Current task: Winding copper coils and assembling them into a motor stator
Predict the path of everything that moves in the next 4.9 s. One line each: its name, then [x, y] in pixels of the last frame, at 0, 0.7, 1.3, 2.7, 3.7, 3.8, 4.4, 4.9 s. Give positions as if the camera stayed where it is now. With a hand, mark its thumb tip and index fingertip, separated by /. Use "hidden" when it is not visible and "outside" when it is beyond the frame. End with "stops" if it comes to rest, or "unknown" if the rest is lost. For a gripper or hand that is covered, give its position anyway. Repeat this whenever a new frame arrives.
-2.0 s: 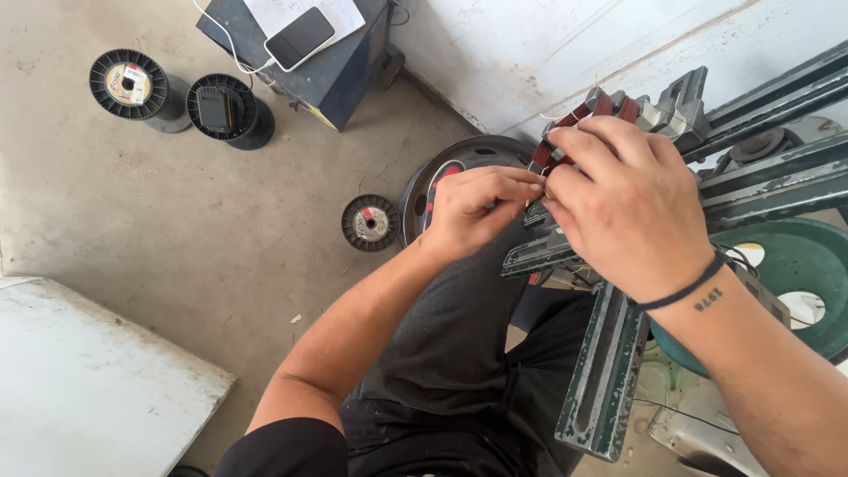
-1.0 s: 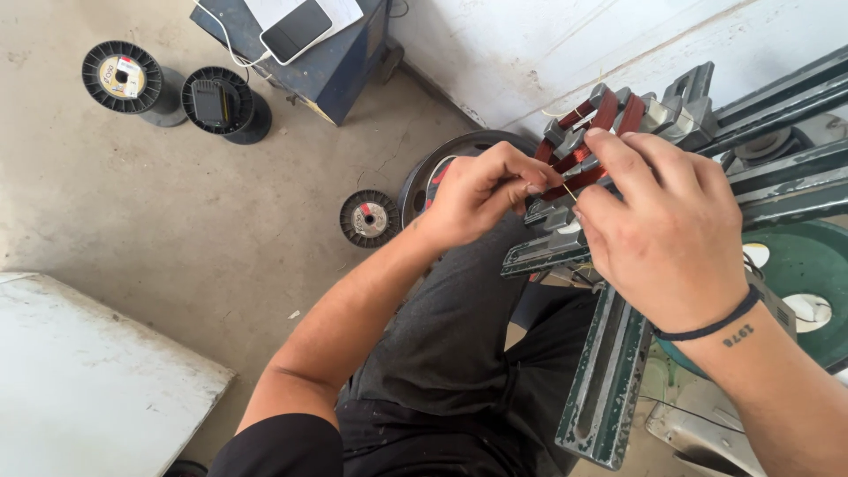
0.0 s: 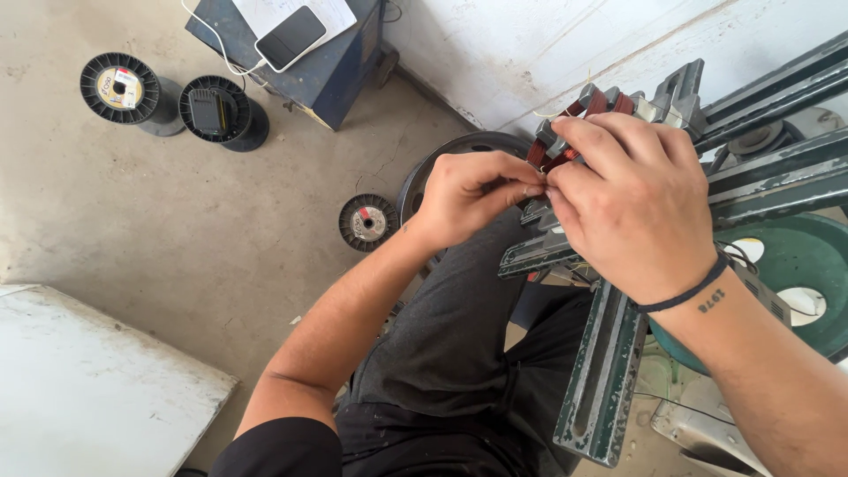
pale yellow tie string: [543, 175] [549, 171] [553, 168] hidden [625, 194] [631, 199] [591, 185] [622, 218]
left hand: [539, 188]/[539, 184] [522, 190]/[528, 189] [505, 170]/[526, 181] [646, 424]/[659, 401] [538, 168]/[548, 165] [543, 173]/[550, 171] [535, 127]/[518, 168] [575, 149]/[563, 203]
right hand: [556, 178]/[565, 186] [543, 165]/[549, 176] [577, 162]/[586, 167] [609, 405]/[617, 398] [542, 337]/[544, 332] [541, 337]/[541, 331] [539, 337]/[540, 331] [642, 382]/[656, 393]

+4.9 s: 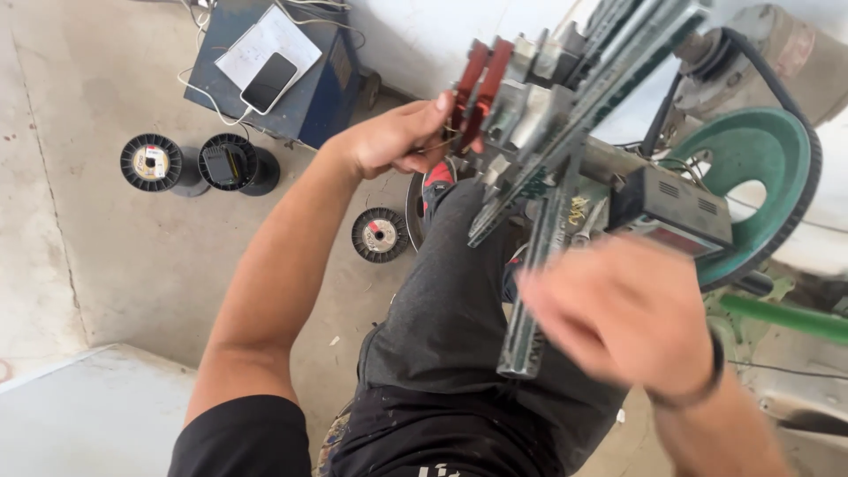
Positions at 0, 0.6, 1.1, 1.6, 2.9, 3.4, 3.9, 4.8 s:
pale yellow tie string: [448, 138] [419, 112] stops
pale yellow tie string: hidden [453, 147] [464, 155] [462, 163] [440, 141] [455, 147] [457, 139] [454, 133]
left hand: [442, 98]/[475, 156] [419, 132]/[443, 107] [437, 175]/[439, 177] [459, 168]/[468, 159] [440, 161]/[450, 160] [440, 151]/[448, 149] [436, 143]/[435, 141] [439, 150]/[446, 164]
right hand: [522, 289]/[538, 297] [474, 123]/[490, 168] [494, 134]/[501, 173] [469, 149]/[491, 171] [466, 125]/[474, 139] [467, 120]/[493, 131] [495, 154]/[509, 142] [478, 103]/[488, 108]

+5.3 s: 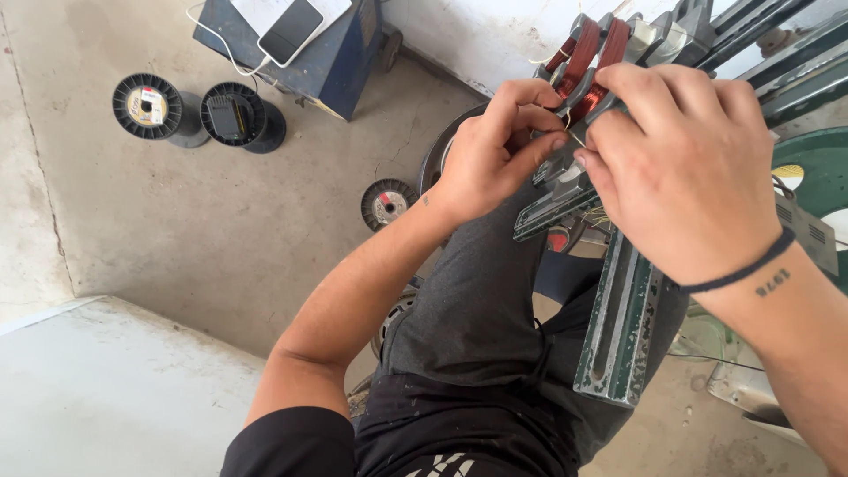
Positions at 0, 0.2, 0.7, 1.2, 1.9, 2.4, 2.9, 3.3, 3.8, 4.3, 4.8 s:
metal winding frame with copper coils: [662, 119] [662, 119] [662, 119] [662, 119] [662, 119] [662, 119] [662, 119] [655, 132] [599, 133] [568, 121] [575, 119]
pale yellow tie string: [571, 129] [569, 130] [563, 135] [550, 127] [555, 124] [559, 121] [561, 122] [578, 105] stops
left hand: [557, 140]/[551, 102] [564, 143]/[565, 139] [552, 141]/[556, 148] [545, 143]/[542, 138] [538, 150]/[556, 149] [537, 146]/[554, 149] [535, 143]/[549, 142] [520, 119]/[505, 78] [489, 136]/[486, 115] [525, 199]/[527, 182] [509, 233]/[515, 205]
right hand: [592, 148]/[615, 141] [570, 159]/[591, 141] [576, 129]/[593, 133] [564, 124]/[579, 127] [567, 121]/[559, 125] [580, 145]/[586, 138] [586, 96]/[596, 109] [651, 365]/[598, 318] [502, 322]/[539, 275] [521, 304]/[523, 280] [659, 267]/[670, 257]

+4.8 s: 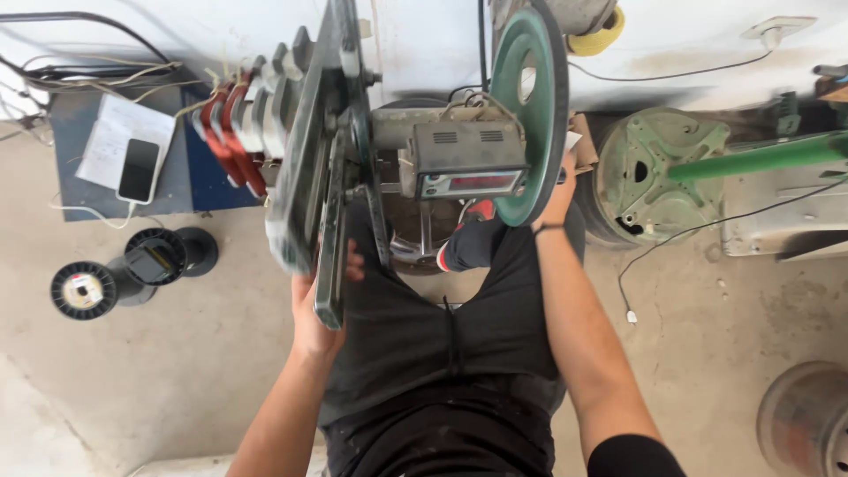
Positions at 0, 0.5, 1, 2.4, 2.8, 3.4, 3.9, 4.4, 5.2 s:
metal winding frame with copper coils: [318, 146] [327, 142] [316, 135] [332, 132] stops
dark-handled cutting pliers: hidden hidden hidden [502, 209] [496, 213] [488, 215] stops
pale yellow tie string: [229, 172] [229, 172] [229, 172] [240, 200] [253, 192] [244, 200] [236, 194] [253, 187] [234, 192]
pale yellow tie string: [244, 161] [244, 161] [244, 161] [252, 196] [263, 185] [252, 191] [247, 189] [263, 186] [253, 189]
left hand: [327, 266]/[330, 237] [399, 315]/[372, 259] [369, 346]/[361, 277] [273, 205]/[244, 190] [268, 197]/[260, 203] [267, 198]/[263, 201] [264, 196]/[269, 193] [274, 196]/[266, 193] [286, 198]/[282, 205]
right hand: [508, 210]/[516, 195] [551, 195]/[565, 183] [599, 195]/[612, 190] [491, 219]/[492, 220] [482, 222]/[485, 223] [473, 227]/[476, 224] [473, 227]/[476, 224] [473, 229]/[486, 225] [470, 232]/[487, 230]

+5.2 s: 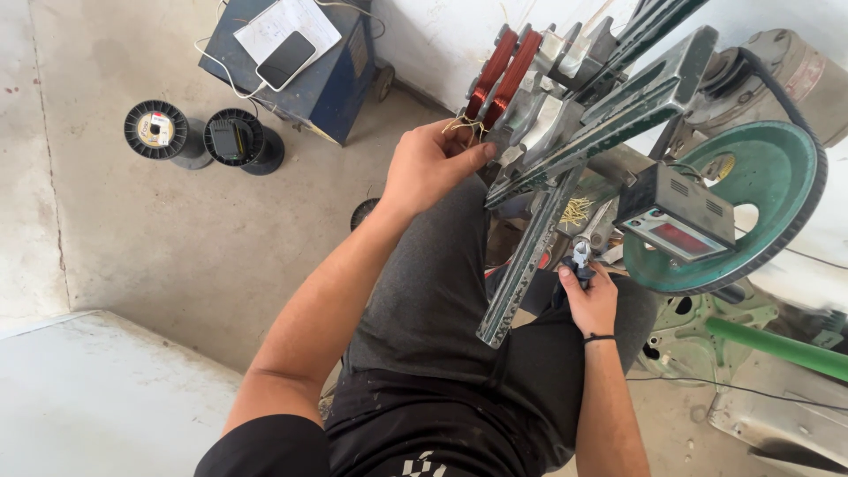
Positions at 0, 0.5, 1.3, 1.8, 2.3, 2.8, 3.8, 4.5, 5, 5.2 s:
dark-handled cutting pliers: [579, 262] [578, 260] [575, 261] [501, 272] [479, 177] [482, 175] [478, 171] [477, 164] [470, 159] [459, 167]
pale yellow tie string: [477, 130] [474, 127] [475, 130] [476, 131] [478, 124] [477, 125] [477, 126] [457, 128] [457, 130] [446, 140]
left hand: [491, 153]/[476, 156] [457, 124]/[479, 145] [474, 139]/[477, 158] [457, 135]/[460, 161] [461, 133]/[468, 156] [459, 134]/[470, 155] [455, 133]/[467, 152] [448, 132]/[458, 154] [449, 136]/[459, 157] [441, 143]/[451, 163]
right hand: [560, 269]/[571, 277] [560, 269]/[571, 279] [556, 269]/[568, 279] [495, 302]/[486, 300] [442, 201]/[454, 181] [443, 194]/[450, 169] [446, 191]/[447, 173] [444, 184]/[447, 172] [436, 175]/[448, 180] [425, 189]/[437, 187]

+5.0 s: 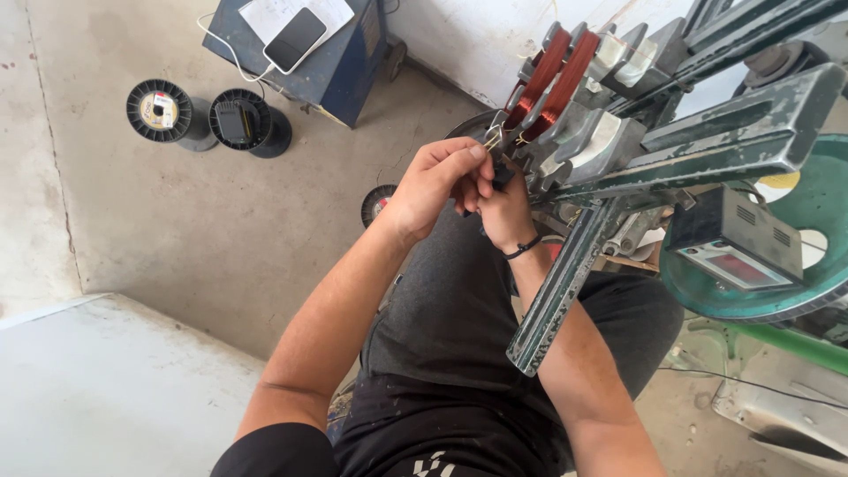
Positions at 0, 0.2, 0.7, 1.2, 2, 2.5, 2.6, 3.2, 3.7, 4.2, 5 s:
metal winding frame with copper coils: [633, 136] [633, 136] [633, 136] [633, 136] [560, 134] [611, 140] [605, 145] [603, 160] [605, 150] [621, 148] [621, 148]
dark-handled cutting pliers: [500, 170] [486, 177] [591, 338] [580, 351] [554, 304] [540, 302] [534, 303] [532, 309] stops
pale yellow tie string: [493, 133] [473, 146] hidden hidden hidden hidden hidden hidden hidden hidden hidden
left hand: [482, 150]/[491, 173] [471, 157]/[481, 178] [571, 273]/[565, 270] [600, 242]/[607, 239] [481, 228]/[489, 223] [477, 157]/[475, 132] [488, 171]/[492, 149] [519, 226]/[529, 202] [510, 187]/[504, 134] [494, 167]/[501, 178] [477, 161]/[474, 140]
right hand: [461, 186]/[475, 192] [449, 200]/[462, 199] [584, 354]/[579, 326] [578, 366]/[583, 335] [555, 315]/[556, 296] [544, 318]/[542, 293] [540, 316]/[540, 291] [537, 323]/[533, 301] stops

